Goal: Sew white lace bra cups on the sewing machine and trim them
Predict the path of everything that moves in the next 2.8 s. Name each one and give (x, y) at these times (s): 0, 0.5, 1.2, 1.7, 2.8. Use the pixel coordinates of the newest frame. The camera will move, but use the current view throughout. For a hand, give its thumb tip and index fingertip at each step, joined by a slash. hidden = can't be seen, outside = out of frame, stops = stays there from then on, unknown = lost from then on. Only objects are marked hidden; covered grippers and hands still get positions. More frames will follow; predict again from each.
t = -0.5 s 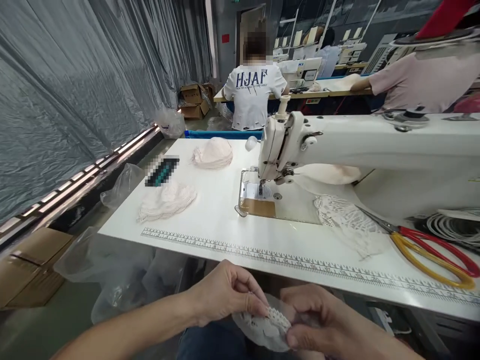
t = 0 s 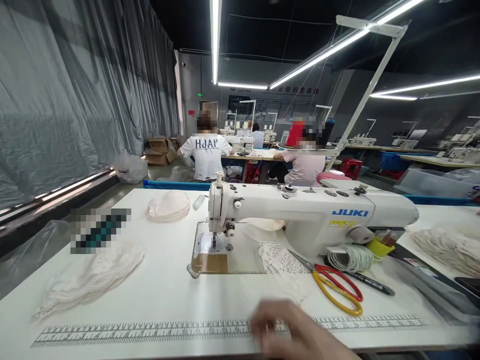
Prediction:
white lace fabric piece: (284, 268) (260, 304) hidden hidden hidden
right hand: (259, 319)/(252, 304) (252, 355)/(242, 326) outside outside outside

